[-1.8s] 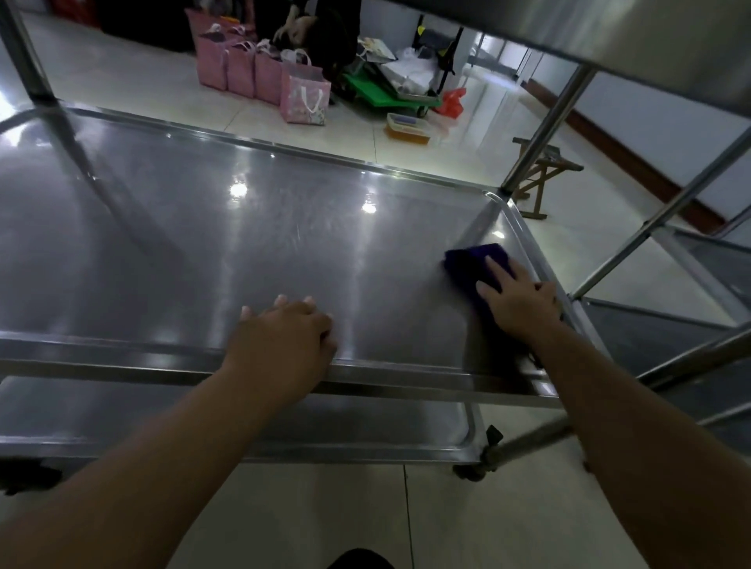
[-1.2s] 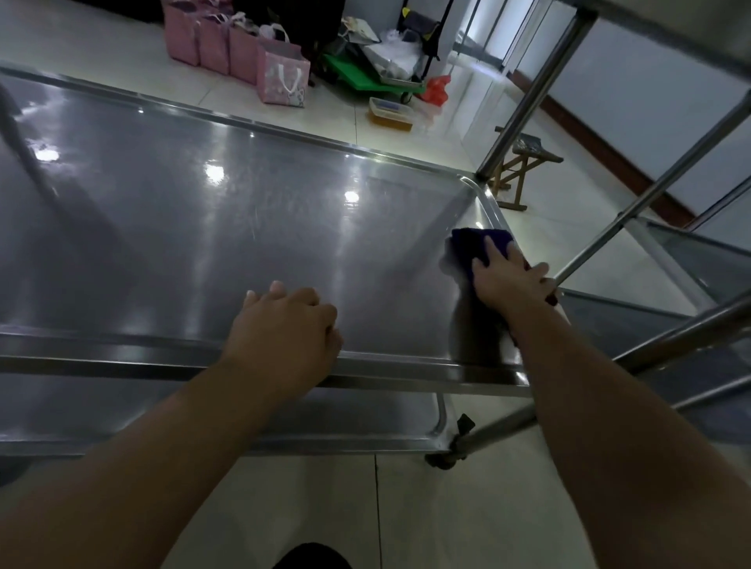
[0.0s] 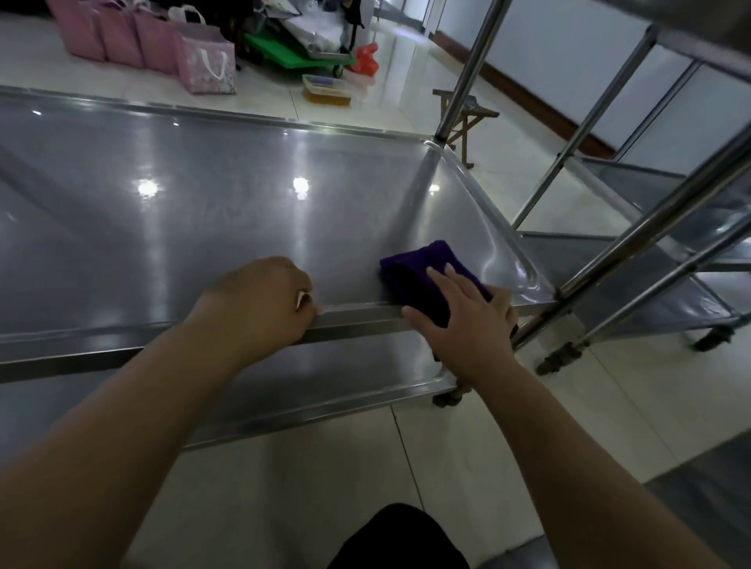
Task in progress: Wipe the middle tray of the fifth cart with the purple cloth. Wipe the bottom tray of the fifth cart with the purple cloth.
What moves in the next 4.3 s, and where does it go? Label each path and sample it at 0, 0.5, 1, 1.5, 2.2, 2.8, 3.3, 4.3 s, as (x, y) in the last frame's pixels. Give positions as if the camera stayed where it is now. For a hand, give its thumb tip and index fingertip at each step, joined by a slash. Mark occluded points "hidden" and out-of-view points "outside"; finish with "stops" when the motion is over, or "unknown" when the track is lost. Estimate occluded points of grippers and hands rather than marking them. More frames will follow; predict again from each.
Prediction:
purple cloth: (427, 279) (169, 347) outside outside outside (97, 342) (142, 346) (155, 390)
left hand: (322, 302)/(306, 308) outside/(17, 378) outside outside outside outside (15, 481)/(26, 460) (41, 469)/(24, 475)
right hand: (408, 306)/(432, 263) (174, 378)/(187, 331) outside outside outside (85, 355)/(92, 326) (134, 360)/(144, 325) (174, 405)/(152, 381)

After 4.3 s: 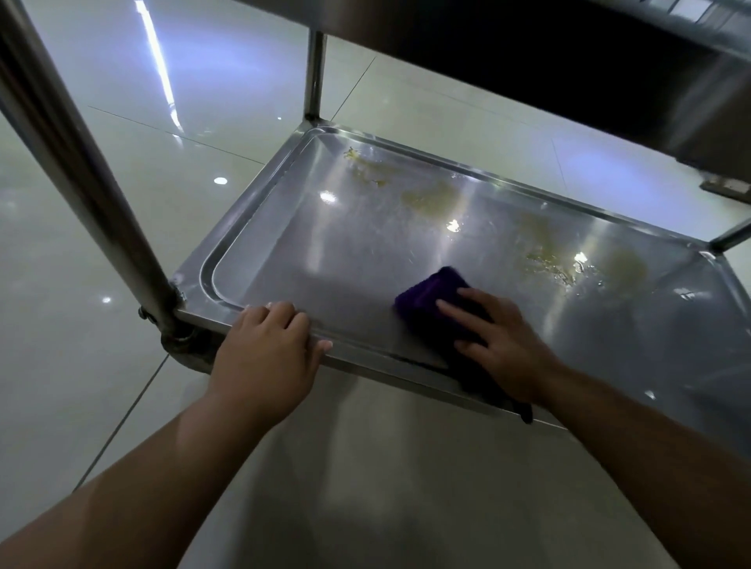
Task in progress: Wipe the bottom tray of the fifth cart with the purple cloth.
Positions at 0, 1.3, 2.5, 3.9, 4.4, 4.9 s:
purple cloth: (439, 310) (508, 301) (603, 375) (668, 383) (712, 412) (717, 378)
left hand: (326, 343)/(302, 340) (420, 343)/(394, 341) (521, 383)/(506, 358) (579, 405)/(555, 399) (630, 426)/(614, 397) (663, 428)/(614, 398)
right hand: (453, 338)/(440, 298) (504, 317)/(504, 281) (622, 407)/(607, 365) (673, 417)/(664, 371) (720, 446)/(720, 403) (725, 402)/(728, 364)

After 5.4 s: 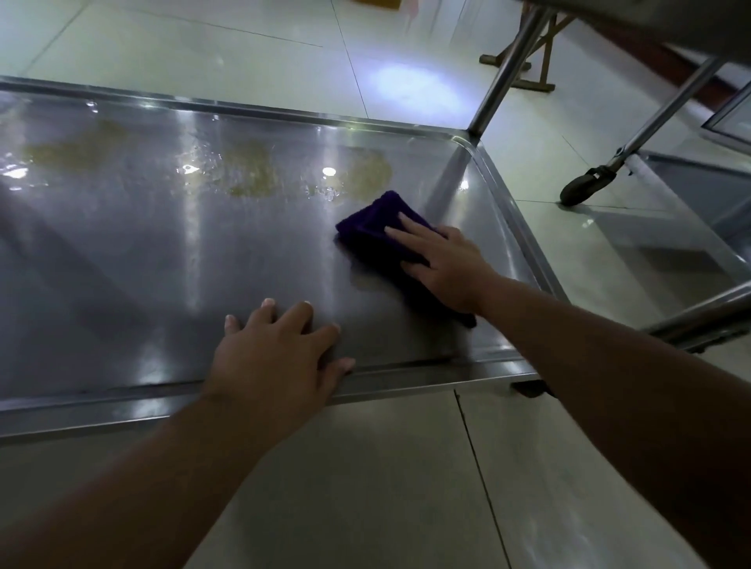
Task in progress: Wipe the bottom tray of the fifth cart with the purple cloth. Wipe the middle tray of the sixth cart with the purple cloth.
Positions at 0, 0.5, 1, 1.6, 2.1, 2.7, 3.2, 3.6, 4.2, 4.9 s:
purple cloth: (385, 235) (332, 247) (404, 289) (186, 443) hidden hidden hidden hidden hidden hidden
left hand: (354, 356)/(339, 326) (341, 364)/(335, 320) (217, 403)/(233, 368) outside unknown
right hand: (403, 261)/(388, 222) (333, 285)/(326, 239) (377, 320)/(405, 276) (210, 471)/(197, 418) unknown

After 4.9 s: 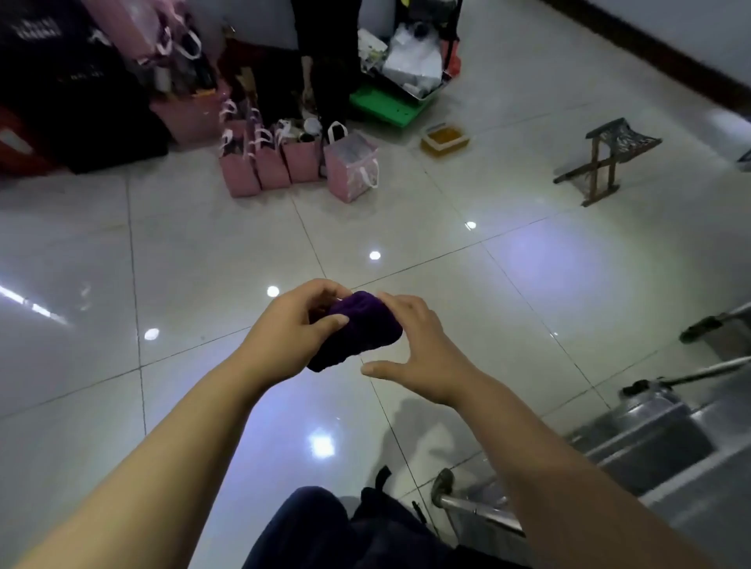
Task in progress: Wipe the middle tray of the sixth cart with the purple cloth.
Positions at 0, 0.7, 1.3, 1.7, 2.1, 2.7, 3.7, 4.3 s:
purple cloth: (354, 327) (562, 254) (678, 323) (699, 337) (664, 346) (643, 401) (681, 403) (684, 446)
left hand: (342, 314)/(352, 300) (532, 192)/(536, 189) (670, 248)/(674, 250) (706, 283)/(705, 288) (701, 305)/(700, 309) (667, 364)/(666, 362) (689, 378)/(708, 377) (681, 375)/(693, 372)
right hand: (361, 365)/(372, 292) (572, 246)/(584, 251) (693, 319)/(699, 329) (713, 337)/(715, 347) (668, 348)/(674, 361) (651, 404)/(657, 416) (666, 395)/(688, 405) (674, 437)/(693, 453)

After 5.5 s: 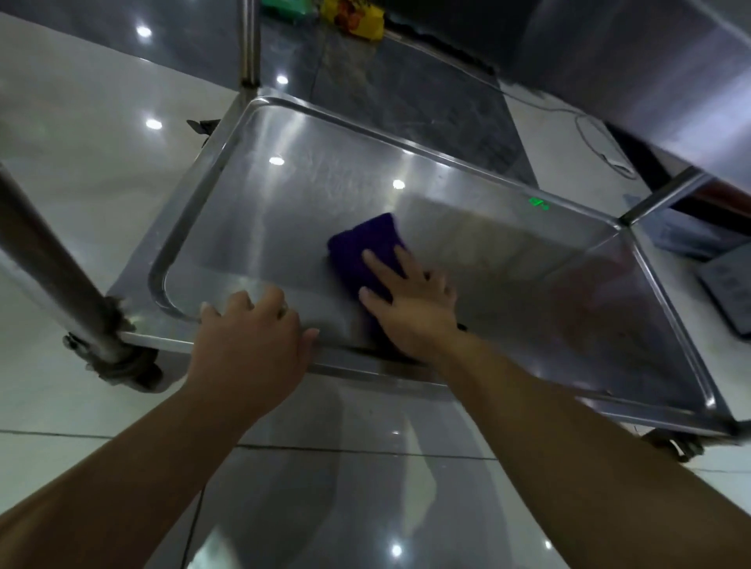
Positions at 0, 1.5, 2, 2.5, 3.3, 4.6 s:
purple cloth: (368, 260) (524, 283) (521, 258) (560, 288) (581, 353) (676, 346)
left hand: (311, 333)/(280, 335) (367, 338)/(362, 303) (372, 336)/(361, 306) (455, 360)/(434, 333) (524, 370)/(495, 342) (592, 395)/(562, 352)
right hand: (364, 287)/(367, 247) (506, 292)/(523, 273) (507, 273)/(516, 256) (551, 304)/(561, 282) (594, 380)/(586, 344) (660, 361)/(670, 340)

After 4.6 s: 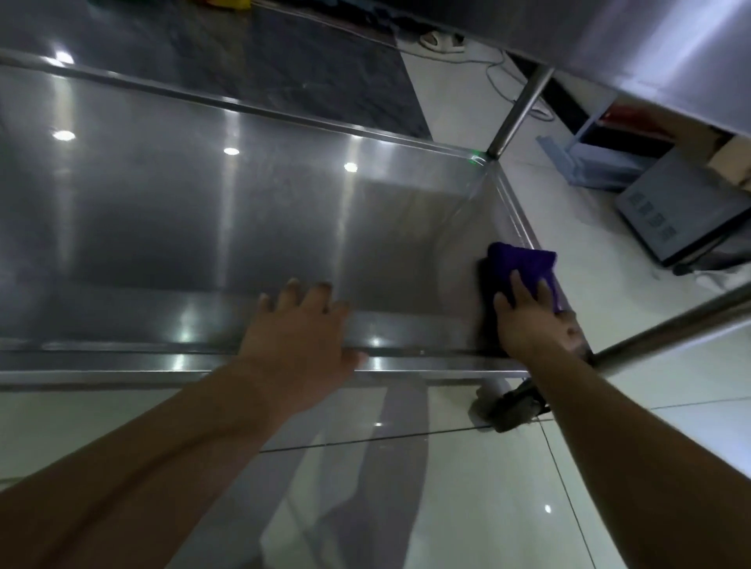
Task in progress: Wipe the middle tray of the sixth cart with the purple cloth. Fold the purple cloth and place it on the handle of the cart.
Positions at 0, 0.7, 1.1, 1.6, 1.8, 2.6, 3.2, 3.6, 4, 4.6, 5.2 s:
purple cloth: (521, 277) (465, 249) (431, 242) (446, 310) (368, 329) (213, 332) hidden hidden hidden hidden hidden
left hand: (369, 349)/(347, 304) (406, 363)/(377, 324) (409, 360)/(380, 316) (320, 375)/(308, 318) (271, 376)/(262, 330) (40, 389)/(53, 348) unknown
right hand: (504, 297)/(519, 272) (462, 273)/(466, 240) (427, 267)/(428, 236) (428, 338)/(445, 300) (358, 381)/(365, 319) (223, 376)/(211, 322) unknown

